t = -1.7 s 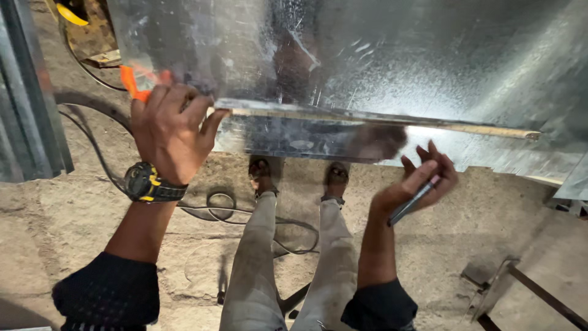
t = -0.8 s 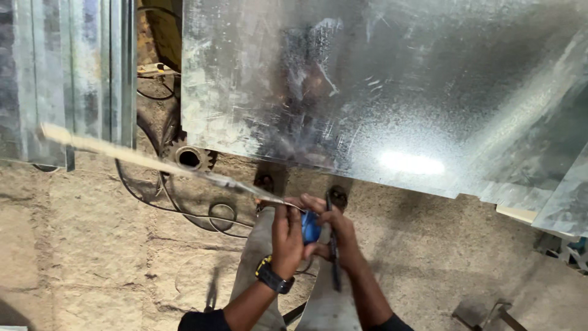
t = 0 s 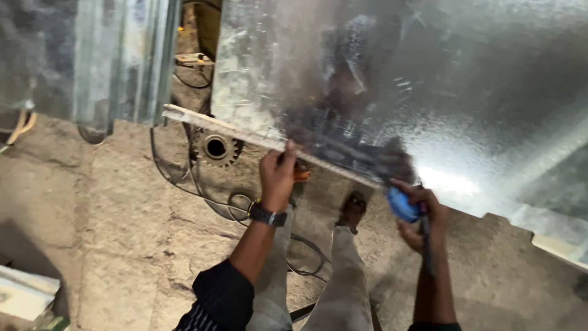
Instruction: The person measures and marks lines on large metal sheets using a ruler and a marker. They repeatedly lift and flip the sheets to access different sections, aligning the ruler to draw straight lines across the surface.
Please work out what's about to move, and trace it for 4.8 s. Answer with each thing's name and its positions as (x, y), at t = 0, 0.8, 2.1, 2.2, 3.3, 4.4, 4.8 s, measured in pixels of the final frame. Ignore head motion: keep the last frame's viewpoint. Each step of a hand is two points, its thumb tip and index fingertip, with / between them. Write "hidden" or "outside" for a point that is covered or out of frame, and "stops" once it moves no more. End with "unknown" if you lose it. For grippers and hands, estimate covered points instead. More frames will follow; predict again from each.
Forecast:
blue tape measure with orange strap: (402, 203) (427, 190) (456, 178) (451, 177) (270, 242) (284, 260) (284, 246)
black marker pen: (426, 237) (460, 216) (475, 203) (469, 203) (493, 264) (557, 317) outside
large galvanized metal sheet: (390, 97) (390, 97) (390, 97) (390, 97) (461, 60) outside outside
left hand: (291, 143)/(303, 151) (252, 133)/(264, 137) (277, 121)/(281, 135) (277, 121)/(281, 134) (267, 215)/(275, 218) (277, 222)/(287, 216) (278, 210)/(280, 196)
right hand: (399, 214)/(412, 203) (428, 205)/(438, 188) (456, 180)/(474, 175) (449, 179)/(467, 173) (535, 258)/(519, 249) (560, 303)/(547, 294) outside

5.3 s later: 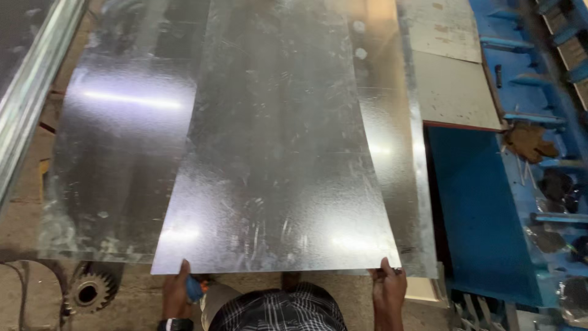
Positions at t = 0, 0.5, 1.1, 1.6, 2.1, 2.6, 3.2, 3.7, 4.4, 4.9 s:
blue tape measure with orange strap: (194, 290) (264, 284) (271, 280) (268, 285) (235, 290) (161, 321) (141, 296) (109, 287) (96, 273) (97, 270)
black marker pen: (394, 271) (429, 269) (427, 264) (437, 257) (342, 244) (261, 246) (267, 245) (278, 245) (286, 236) (288, 237)
large galvanized metal sheet: (277, 133) (334, 138) (343, 126) (361, 146) stops
large galvanized metal sheet: (124, 133) (124, 133) (124, 133) (124, 133) (124, 133) (124, 133) (196, 161) (188, 149) (184, 130) (186, 133)
left hand: (185, 259)/(190, 260) (260, 250)/(269, 270) (266, 249)/(276, 268) (276, 260)/(278, 264) (238, 272)/(239, 263) (155, 295)/(159, 296) (137, 273)/(139, 273) (93, 258)/(111, 263) (87, 243)/(96, 255) (88, 242)/(98, 255)
right hand: (386, 257)/(387, 259) (420, 252)/(422, 250) (426, 254)/(423, 258) (440, 244)/(436, 253) (336, 231)/(332, 220) (255, 242)/(254, 234) (269, 237)/(273, 231) (275, 240)/(281, 242) (279, 228)/(287, 232) (282, 230)/(289, 236)

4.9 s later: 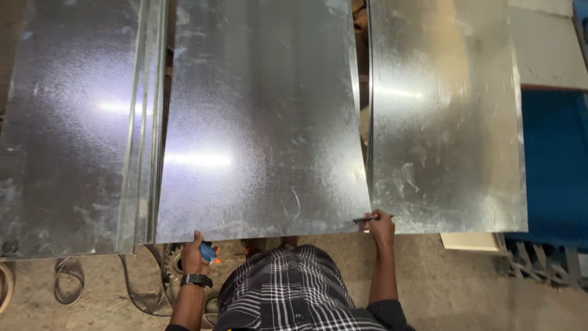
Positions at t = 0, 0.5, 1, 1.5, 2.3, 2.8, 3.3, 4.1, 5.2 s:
blue tape measure with orange strap: (207, 252) (219, 250) (223, 244) (226, 247) (239, 262) (299, 250) (297, 262) (248, 191) (245, 181)
black marker pen: (371, 218) (370, 217) (371, 227) (360, 229) (363, 245) (314, 255) (322, 267) (331, 216) (359, 225)
large galvanized metal sheet: (264, 120) (273, 126) (266, 137) (268, 139) stops
left hand: (196, 228)/(204, 238) (212, 223)/(219, 233) (216, 217)/(224, 225) (216, 221)/(224, 227) (254, 241)/(250, 233) (301, 261)/(303, 227) (302, 268)/(304, 242) (260, 191)/(254, 191) (259, 184)/(254, 179)
right hand: (365, 211)/(371, 216) (365, 213)/(373, 212) (374, 221)/(374, 219) (363, 219)/(369, 218) (363, 236)/(367, 238) (311, 243)/(312, 239) (318, 262)/(319, 252) (333, 210)/(337, 210) (365, 224)/(357, 207)

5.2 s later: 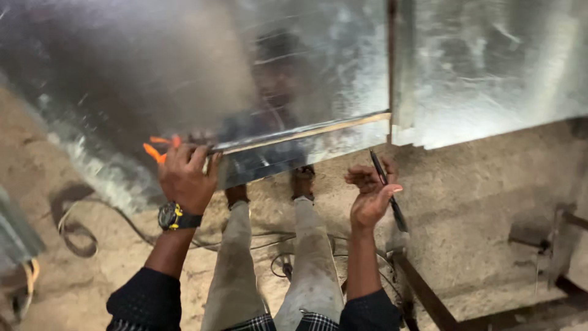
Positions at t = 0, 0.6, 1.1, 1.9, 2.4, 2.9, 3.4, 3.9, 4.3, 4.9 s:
blue tape measure with orange strap: (191, 156) (175, 163) stops
black marker pen: (388, 190) (340, 169) (346, 163) stops
left hand: (216, 156)/(206, 149) (198, 162)/(191, 158) (198, 161)/(190, 162) (199, 163)/(189, 167) (196, 165)/(189, 167) (197, 165)/(189, 167) (197, 165)/(190, 166) (196, 165)/(190, 167) (193, 165)/(187, 167) (192, 166)/(185, 168)
right hand: (399, 189)/(381, 160) (313, 150)/(315, 144) (315, 147)/(316, 140) stops

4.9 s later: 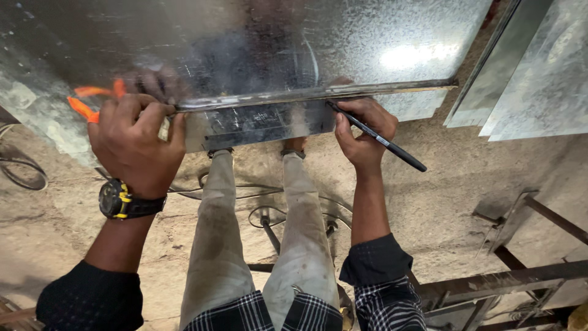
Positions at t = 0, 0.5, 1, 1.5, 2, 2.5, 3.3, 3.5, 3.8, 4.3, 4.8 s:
blue tape measure with orange strap: (147, 115) (146, 115) (148, 115) (141, 116) (122, 127) (126, 126) stops
black marker pen: (379, 137) (379, 136) (381, 137) (397, 136) (333, 164) (309, 150) (309, 149) stops
left hand: (175, 118)/(167, 121) (172, 118)/(165, 118) (172, 121)/(166, 119) (180, 120)/(166, 117) (164, 125)/(145, 124) (165, 126)/(145, 125) (168, 124)/(147, 124) (167, 124)/(147, 126) stops
right hand: (340, 112)/(341, 103) (342, 112)/(342, 103) (343, 112)/(342, 103) (354, 115)/(354, 110) (293, 142)/(292, 134) (274, 129)/(273, 118) stops

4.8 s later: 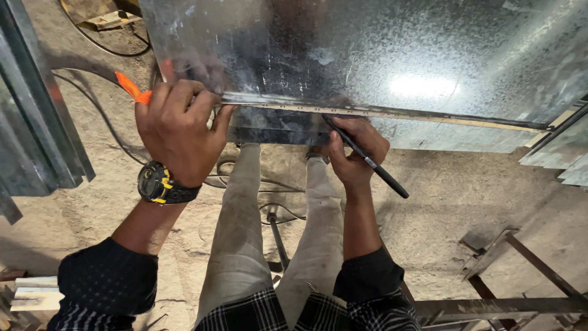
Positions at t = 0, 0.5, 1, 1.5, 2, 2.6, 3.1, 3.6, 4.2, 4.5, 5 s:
blue tape measure with orange strap: (192, 101) (193, 103) (192, 103) (192, 105) (190, 158) (244, 248) (247, 221) (218, 214) (247, 223) (325, 216) (436, 218)
black marker pen: (367, 157) (369, 157) (369, 158) (374, 163) (444, 236) (431, 194) (429, 182) (462, 215) outside outside outside
large galvanized metal sheet: (356, 64) (356, 64) (356, 64) (356, 64) (356, 64) (330, 32) (346, 5) outside outside outside outside
left hand: (230, 107)/(212, 109) (229, 108)/(211, 109) (228, 109)/(212, 110) (227, 113)/(212, 111) (236, 174)/(221, 137) (249, 226)/(247, 215) (236, 189)/(240, 180) (197, 184)/(210, 184) (222, 186)/(243, 195) (315, 185)/(324, 187) (438, 183)/(447, 193)
right hand: (334, 131)/(337, 120) (337, 132)/(338, 122) (339, 133)/(338, 122) (336, 137)/(337, 129) (475, 208)/(484, 192) (432, 176)/(431, 176) (439, 166)/(431, 160) (463, 202)/(461, 199) outside outside outside

